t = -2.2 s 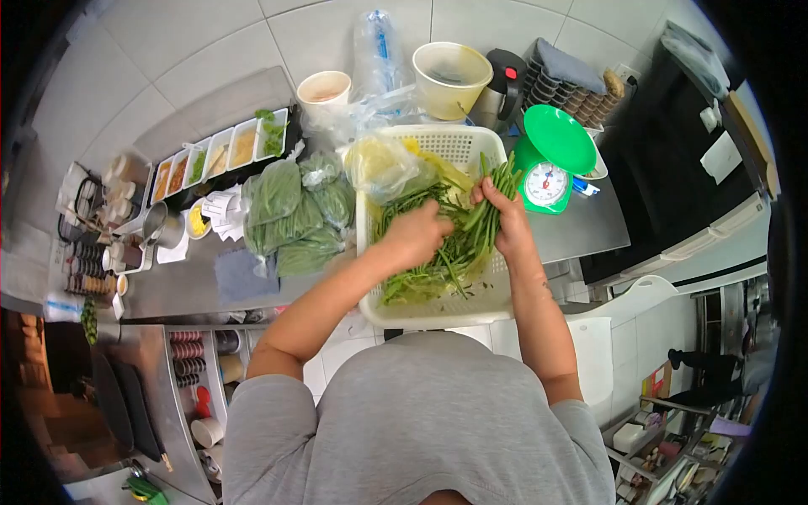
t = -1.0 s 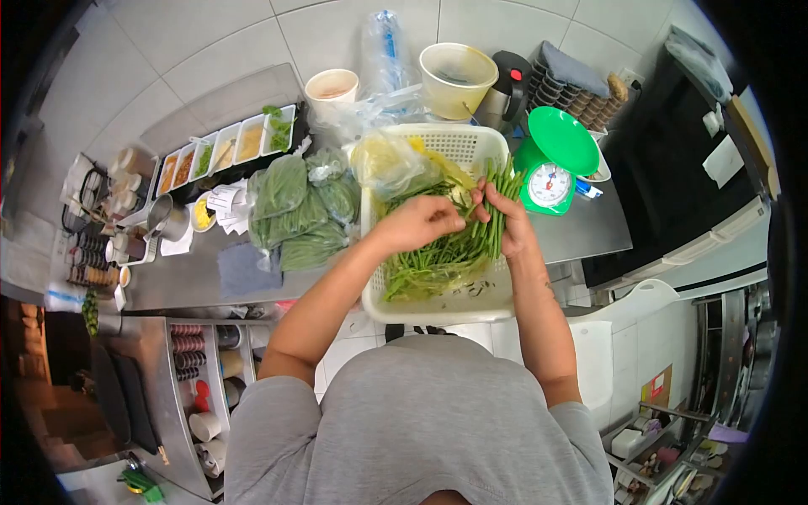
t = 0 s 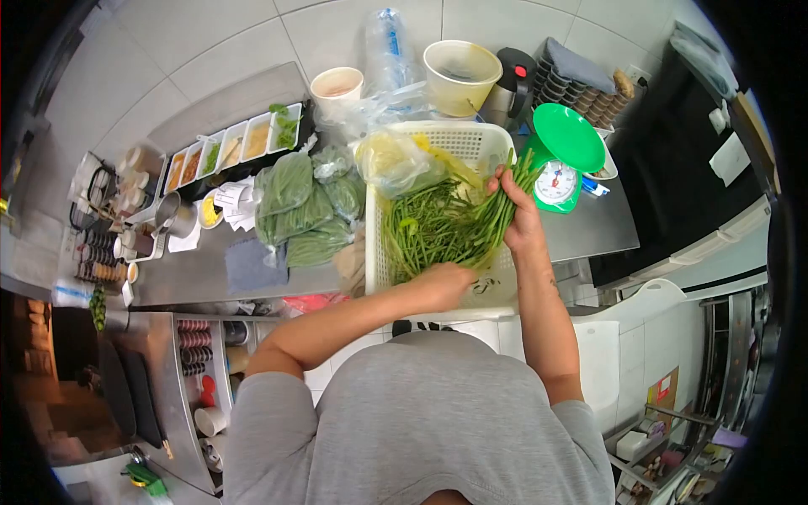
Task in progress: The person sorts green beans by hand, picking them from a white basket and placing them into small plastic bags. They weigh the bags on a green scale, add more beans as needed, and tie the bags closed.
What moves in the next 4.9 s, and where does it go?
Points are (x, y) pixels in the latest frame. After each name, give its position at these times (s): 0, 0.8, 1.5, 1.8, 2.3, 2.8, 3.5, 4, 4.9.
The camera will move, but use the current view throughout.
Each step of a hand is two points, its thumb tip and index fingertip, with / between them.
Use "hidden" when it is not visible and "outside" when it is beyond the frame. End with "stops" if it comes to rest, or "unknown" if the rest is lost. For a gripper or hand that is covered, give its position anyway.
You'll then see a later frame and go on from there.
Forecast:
bunch of green beans: (504, 202) (503, 201) (480, 208) (475, 210) (475, 209) (497, 204) stops
left hand: (456, 288)/(466, 285) (442, 194)/(441, 190) (436, 195)/(433, 185) (441, 177)/(433, 172) (453, 190)/(447, 190) (447, 211)/(433, 216) (479, 203)/(474, 201) (454, 197)/(453, 201) (441, 180)/(432, 187)
right hand: (508, 173)/(500, 174) (489, 181)/(485, 177) (458, 210)/(457, 203) (453, 218)/(450, 211) (455, 220)/(452, 212) (481, 189)/(477, 184) (496, 185)/(492, 176) (492, 197)/(489, 185) (495, 187)/(490, 178)

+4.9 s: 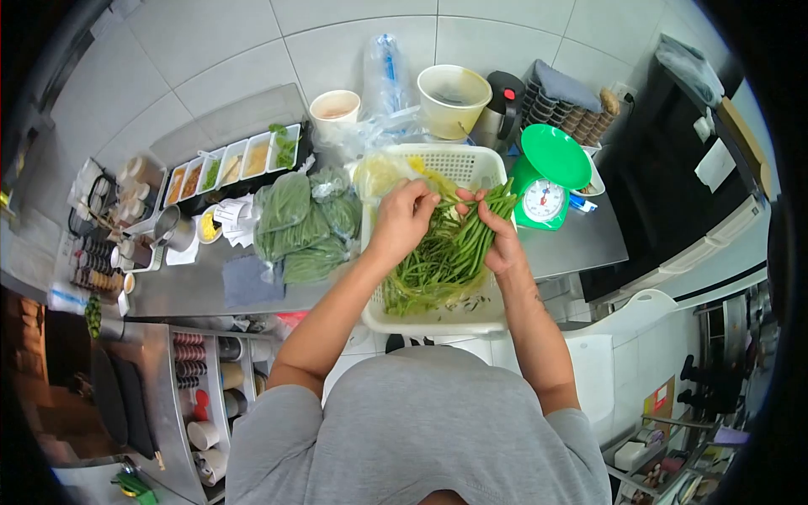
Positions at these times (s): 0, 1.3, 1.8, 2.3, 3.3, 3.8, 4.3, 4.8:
bunch of green beans: (484, 221) (491, 220) (490, 215) (468, 227) (465, 227) (482, 221) (482, 220) (475, 224)
left hand: (433, 200)/(425, 206) (413, 256)/(418, 246) (399, 202)/(393, 201) (449, 237)/(450, 248) (433, 204)/(429, 203) (444, 244)/(442, 249) (435, 244)/(430, 253) (420, 247)/(412, 249)
right hand: (484, 206)/(480, 197) (491, 196)/(487, 197) (471, 212)/(471, 206) (449, 221)/(445, 217) (446, 226)/(445, 218) (479, 206)/(472, 200) (470, 205)/(469, 200) (467, 207)/(462, 201)

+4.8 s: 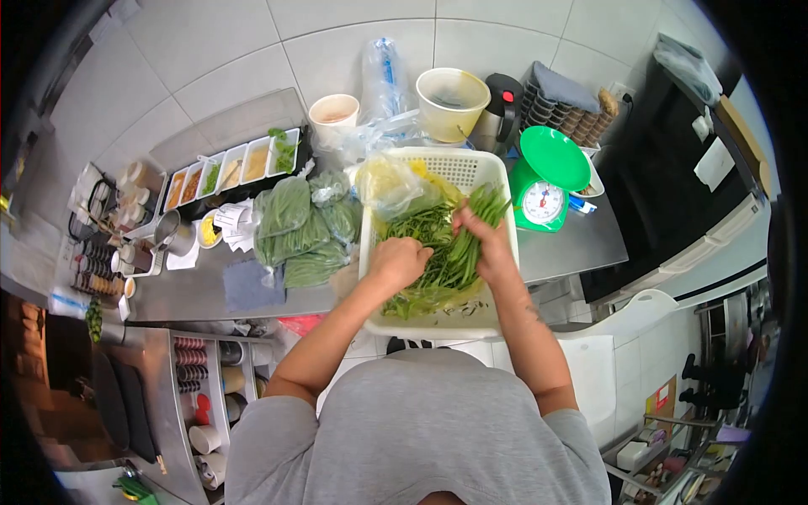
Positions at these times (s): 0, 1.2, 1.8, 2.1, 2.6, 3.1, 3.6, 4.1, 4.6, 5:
bunch of green beans: (475, 227) (381, 210) (390, 225) (377, 210) (402, 217) hidden hidden hidden hidden hidden
small clear plastic bag: (393, 184) (393, 184) (394, 184) (396, 195) (402, 202) (396, 203) (419, 206) (440, 201) (494, 163) (489, 176)
left hand: (420, 250)/(412, 252) (389, 211)/(397, 208) (387, 238)/(375, 225) (376, 228)/(367, 220) (391, 242)/(383, 230) (404, 234)/(397, 239) (424, 231)/(423, 229) (451, 182)/(443, 181) (485, 142)/(486, 145) (484, 166)/(484, 165)
right hand: (466, 210)/(462, 204) (427, 168)/(412, 169) (421, 175)/(416, 175) (422, 192)/(416, 181) (409, 173)/(407, 183) (401, 197)/(392, 187) (410, 230)/(392, 214) (463, 151)/(449, 153) (515, 101)/(495, 106) (523, 113)/(503, 115)

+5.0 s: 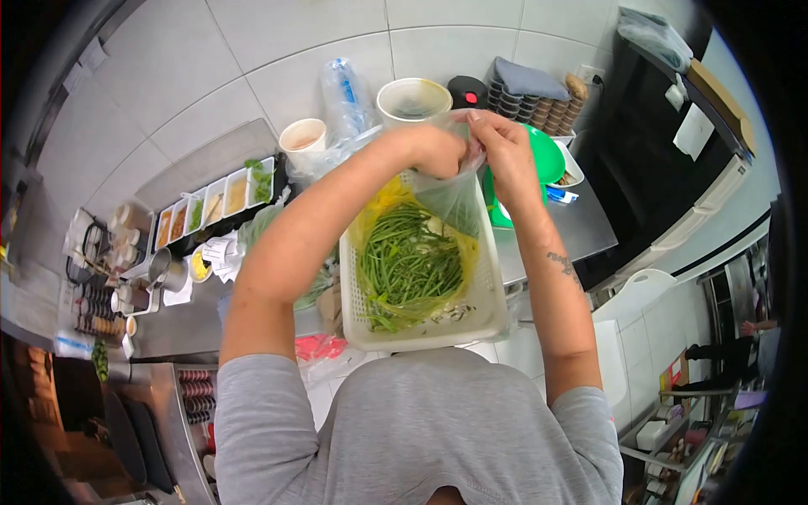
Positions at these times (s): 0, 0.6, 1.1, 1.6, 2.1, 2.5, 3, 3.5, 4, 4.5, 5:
small clear plastic bag: (448, 184) (436, 192) (439, 196) (531, 135) (515, 156) stops
yellow plastic bag of green beans: (410, 256) (410, 256) (410, 256) (410, 256) (410, 256) (410, 256) (410, 256) (408, 256) (410, 240) (406, 239) (402, 241)
left hand: (446, 174)/(448, 172) (419, 157)/(417, 127) (406, 177)/(407, 165) (496, 148)/(504, 137) (436, 180)/(446, 160) (410, 203)/(411, 195) (475, 182)/(475, 173) (383, 239)/(378, 230) (369, 187)/(374, 167) (361, 252)/(370, 249) (376, 269)/(375, 267)
right hand: (475, 115)/(456, 120) (456, 146)/(434, 143) (480, 165)/(462, 167) (560, 107)/(550, 106) (553, 122)/(551, 118) (545, 132)/(548, 129) (551, 124)/(553, 119) (463, 210)/(460, 184) (449, 194)/(452, 187) (392, 289)/(391, 272) (428, 260)/(434, 256)

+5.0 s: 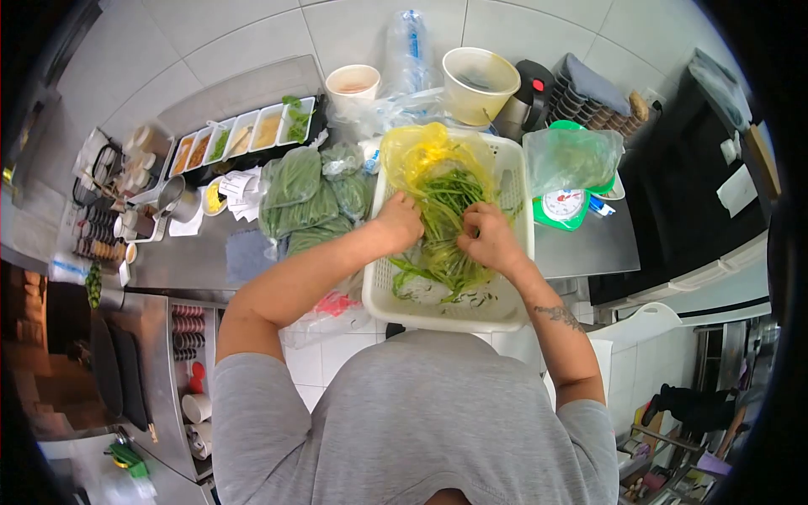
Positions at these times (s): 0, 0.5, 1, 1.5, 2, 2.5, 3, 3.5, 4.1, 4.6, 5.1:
small bunch of green beans: hidden hidden hidden hidden hidden (457, 211) (459, 224) (459, 224) (459, 232) stops
left hand: (406, 235)/(404, 232) (397, 226)/(397, 221) (420, 196)/(431, 186) (413, 216)/(426, 206) (427, 231)/(440, 227) (448, 200)/(453, 192) (433, 187)/(442, 177) (436, 193)/(442, 188) (448, 213)/(452, 207) (437, 215)/(442, 209) (451, 204)/(446, 203)
right hand: (464, 237)/(472, 236) (463, 245)/(469, 241) (463, 216)/(465, 210) (479, 203)/(475, 202) (494, 201)/(489, 197) (454, 207)/(439, 210) (454, 212)/(449, 219) (452, 215)/(444, 221) (451, 220)/(442, 226) (453, 223)/(454, 223) (453, 217)/(452, 227)

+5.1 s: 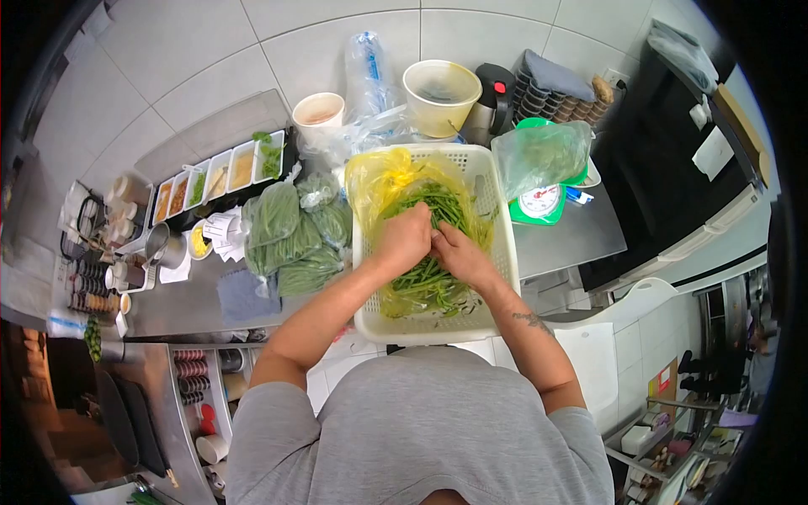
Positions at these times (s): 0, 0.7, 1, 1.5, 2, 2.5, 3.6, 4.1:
small bunch of green beans: (439, 246) (446, 239) (449, 239) (459, 223) (454, 215) (451, 221) stops
left hand: (428, 220)/(423, 220) (432, 212)/(430, 204) (441, 211)/(438, 205) (426, 206)/(420, 212) (401, 214)/(401, 220) (403, 216)/(398, 216) (421, 231)/(413, 231) (418, 237)/(415, 232)
right hand: (432, 233)/(433, 242) (438, 227)/(433, 234) (441, 226)/(438, 225) (466, 202)/(454, 207) (464, 192)/(452, 196) (464, 193)/(446, 188) (465, 194)/(449, 188) (455, 196)/(442, 191)

